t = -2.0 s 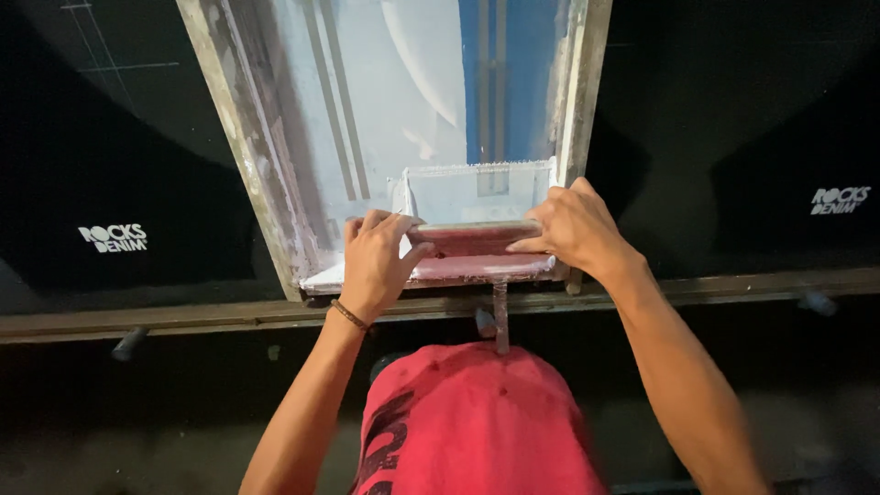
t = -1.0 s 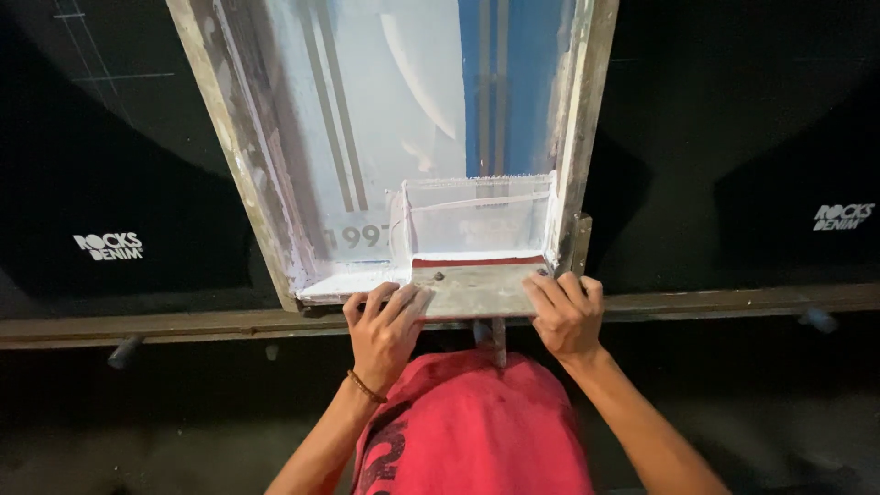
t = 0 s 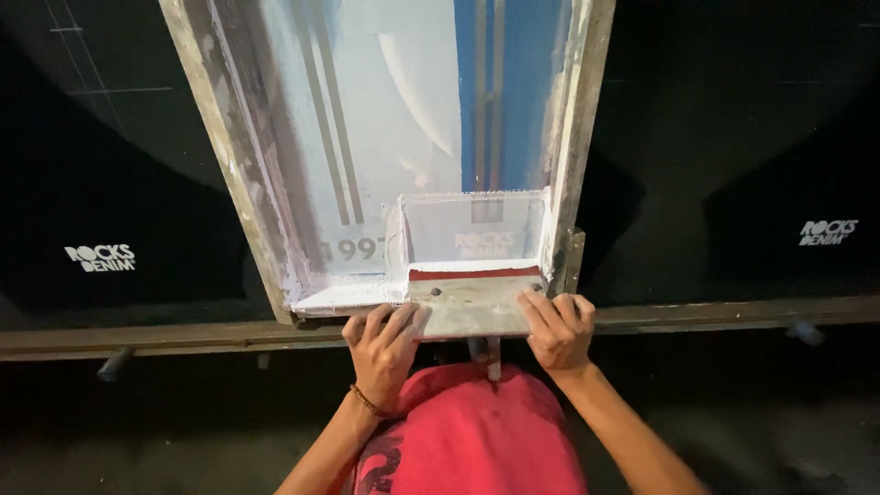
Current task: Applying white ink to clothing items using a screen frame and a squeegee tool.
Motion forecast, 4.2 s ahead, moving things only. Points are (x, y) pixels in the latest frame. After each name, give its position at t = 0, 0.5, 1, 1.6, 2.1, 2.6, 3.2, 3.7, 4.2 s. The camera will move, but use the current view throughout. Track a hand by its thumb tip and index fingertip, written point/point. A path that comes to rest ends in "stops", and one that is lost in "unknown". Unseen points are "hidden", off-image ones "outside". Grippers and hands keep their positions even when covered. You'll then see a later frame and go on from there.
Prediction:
screen printing frame: (406, 151) (406, 151) (406, 151) (419, 128) (416, 126) (407, 115) (421, 108) (432, 108) (429, 105)
metal-handled squeegee: (474, 302) (475, 313) (480, 282) (574, 205) (603, 199) (603, 193) (584, 200) (592, 188) (592, 196)
left hand: (421, 322)/(426, 313) (421, 329)/(426, 319) (409, 294)/(399, 268) (287, 242)/(254, 221) (273, 242)/(255, 222) (241, 224)/(235, 198) (245, 234)/(266, 197) (242, 234)/(277, 194) (224, 244)/(255, 195)
right hand: (535, 319)/(519, 295) (540, 315)/(518, 307) (522, 285)/(536, 284) (571, 239)/(579, 255) (598, 234)/(593, 239) (596, 222)/(581, 232) (602, 236)/(595, 239) (617, 233)/(611, 237) (617, 237)/(605, 233)

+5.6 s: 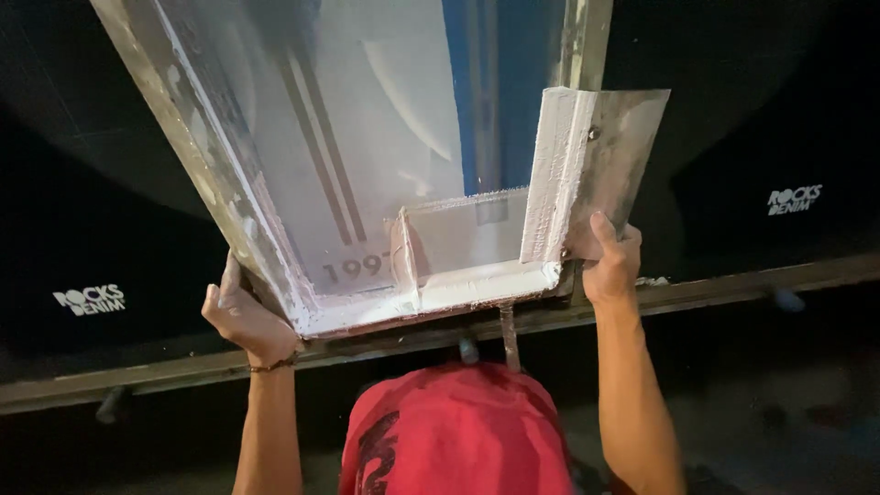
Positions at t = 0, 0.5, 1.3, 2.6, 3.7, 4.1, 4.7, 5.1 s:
screen printing frame: (385, 151) (389, 148) (387, 158) (387, 174) (338, 195) stops
metal-handled squeegee: (591, 175) (587, 175) (570, 182) (574, 157) (440, 264) (444, 270) (452, 233) (461, 252)
left hand: (219, 283)/(229, 253) (209, 268)/(237, 218) (218, 273)/(240, 237) (231, 243)/(203, 219) (390, 279)/(378, 264) (392, 287)/(378, 274) (401, 253)/(378, 251) (408, 288)/(402, 275)
right hand: (590, 207)/(580, 221) (590, 213)/(580, 224) (583, 220)/(576, 231) (583, 200)/(576, 217) (484, 267)/(506, 252) (486, 273)/(510, 260) (490, 228)/(522, 216) (521, 249)/(518, 241)

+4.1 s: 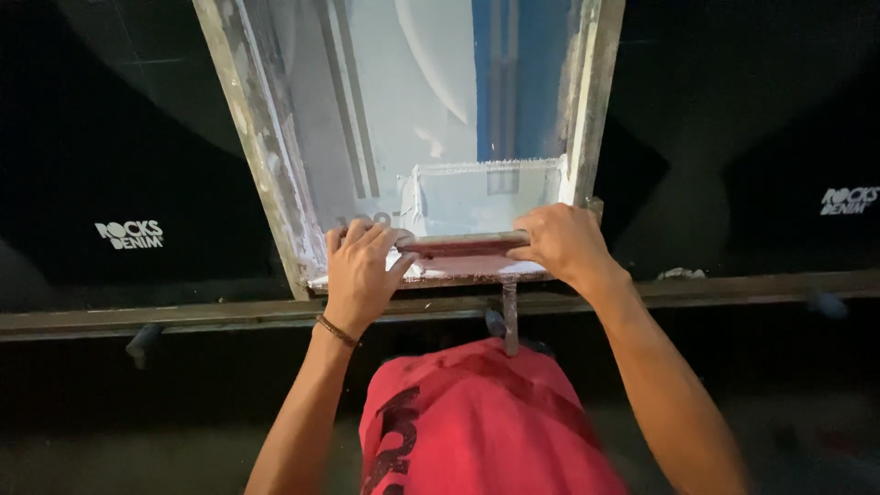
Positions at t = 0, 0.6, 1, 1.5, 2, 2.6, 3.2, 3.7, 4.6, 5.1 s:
screen printing frame: (421, 131) (421, 131) (421, 131) (421, 131) (421, 131) (421, 131) (421, 131) (421, 131) (436, 109) (436, 113)
metal-handled squeegee: (467, 249) (484, 211) (488, 233) (483, 295) (485, 239) (481, 302) (480, 313) (510, 239) (604, 198) (591, 193)
left hand: (414, 260)/(403, 245) (433, 225)/(412, 219) (431, 262)/(428, 248) (422, 318)/(426, 312) (427, 258)/(418, 262) (429, 319)/(425, 320) (424, 328)/(423, 327) (375, 274)/(337, 238) (273, 236)/(266, 214) (263, 232)/(256, 202)
right hand: (507, 257)/(532, 247) (521, 211)/(553, 202) (548, 235)/(544, 229) (540, 309)/(528, 288) (540, 251)/(534, 234) (551, 308)/(527, 294) (546, 316)/(526, 307) (543, 254)/(569, 270) (608, 231)/(604, 239) (602, 228)/(595, 248)

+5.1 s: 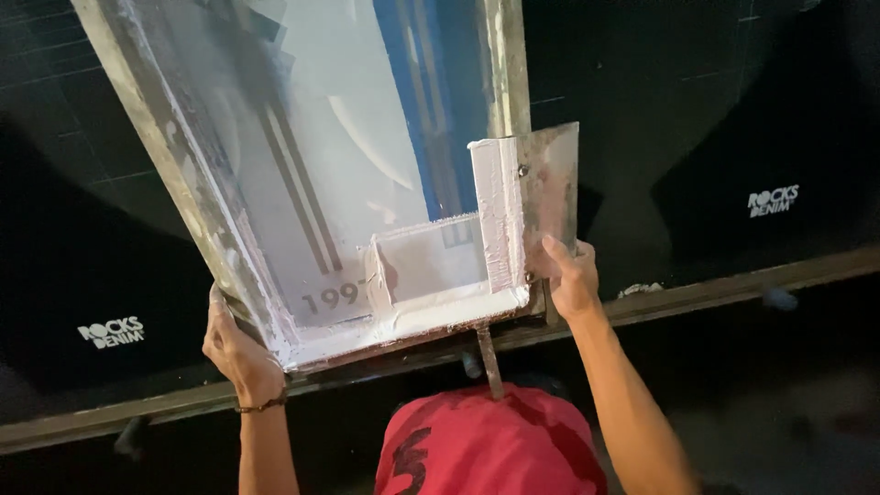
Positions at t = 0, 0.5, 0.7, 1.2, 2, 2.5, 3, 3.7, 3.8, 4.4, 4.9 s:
screen printing frame: (344, 172) (340, 178) (345, 183) (354, 188) (356, 190) (358, 193) (357, 198) (366, 201) (359, 208) stops
metal-handled squeegee: (525, 206) (531, 194) (540, 190) (547, 193) (542, 198) (533, 203) (518, 210) (513, 215) (505, 218) (450, 284) (449, 287)
left hand: (221, 300)/(211, 273) (201, 302)/(209, 272) (193, 306)/(201, 271) (210, 318)/(205, 282) (224, 314)/(220, 276) (228, 307)/(227, 271) (218, 306)/(209, 275) (232, 299)/(207, 277) (247, 300)/(197, 286) (413, 300)/(401, 289) (408, 300)/(400, 284)
right hand: (541, 236)/(540, 255) (558, 235)/(550, 226) (554, 222)/(553, 241) (549, 225)/(558, 258) (546, 234)/(550, 258) (538, 237)/(550, 268) (531, 236)/(553, 273) (541, 252)/(536, 245) (515, 246)/(533, 249) (482, 279)/(513, 261) (479, 284)/(514, 266)

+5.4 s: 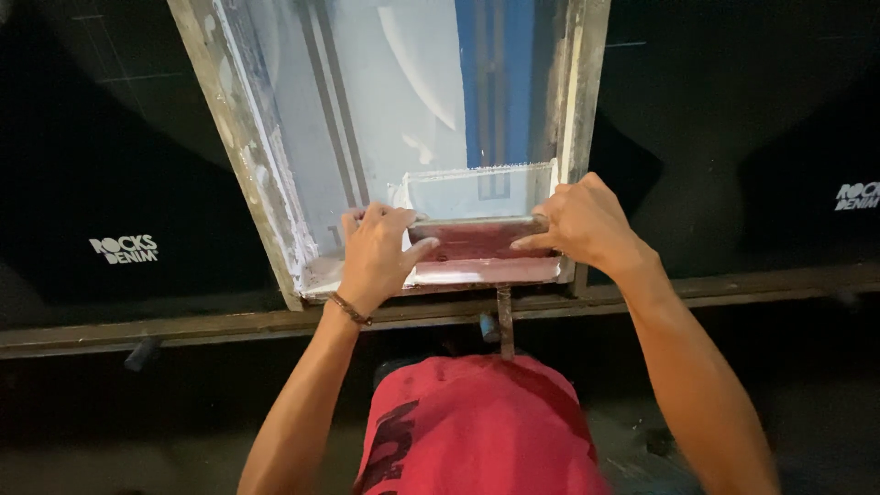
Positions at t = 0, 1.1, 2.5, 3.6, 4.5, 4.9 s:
metal-handled squeegee: (478, 239) (475, 294) (477, 306) (575, 204) (603, 201) (604, 193)
left hand: (434, 246)/(419, 223) (420, 320)/(421, 302) (417, 320)/(425, 320) (315, 255)/(275, 232) (265, 244)/(249, 231) (268, 243)/(249, 222)
right hand: (514, 252)/(551, 239) (543, 293)/(524, 286) (533, 302)/(523, 297) (581, 236)/(600, 231) (596, 232)/(592, 243) (610, 237)/(599, 223)

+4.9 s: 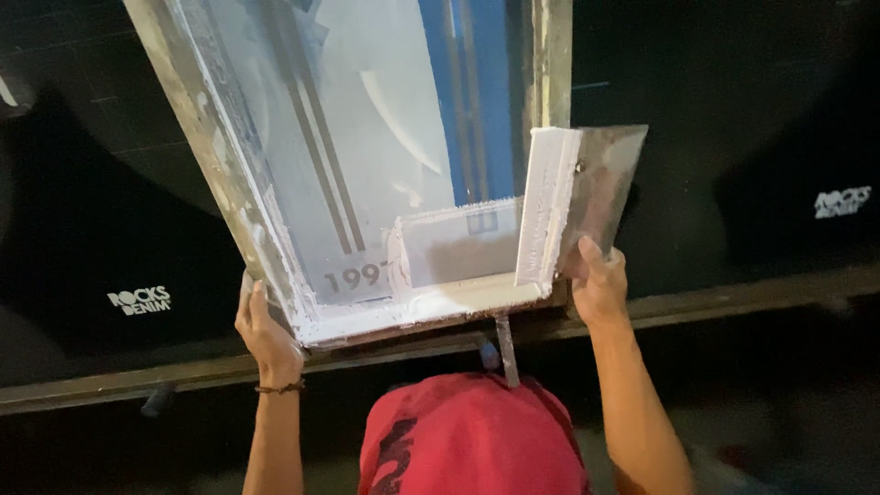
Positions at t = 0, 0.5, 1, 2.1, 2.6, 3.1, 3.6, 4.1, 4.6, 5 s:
screen printing frame: (382, 162) (385, 155) (381, 156) (399, 173) (394, 172) (402, 164) (408, 168) (404, 181) (400, 182) (389, 189)
metal-handled squeegee: (577, 203) (565, 204) (574, 191) (574, 189) (572, 195) (576, 193) (577, 194) (566, 199) (563, 207) (495, 243)
left hand: (266, 278)/(247, 260) (253, 268)/(246, 245) (244, 284)/(256, 251) (265, 281)/(255, 250) (258, 280)/(245, 245) (282, 274)/(261, 248) (283, 260)/(268, 234) (266, 263)/(253, 239) (268, 270)/(246, 249) (378, 281)/(326, 253)
right hand: (587, 244)/(576, 231) (584, 241)/(576, 234) (597, 235)/(589, 232) (578, 217)/(574, 233) (573, 226)/(567, 245) (578, 218)/(583, 250) (582, 225)/(578, 246) (574, 225)/(572, 257) (571, 233)/(576, 262) (531, 260)/(545, 251)

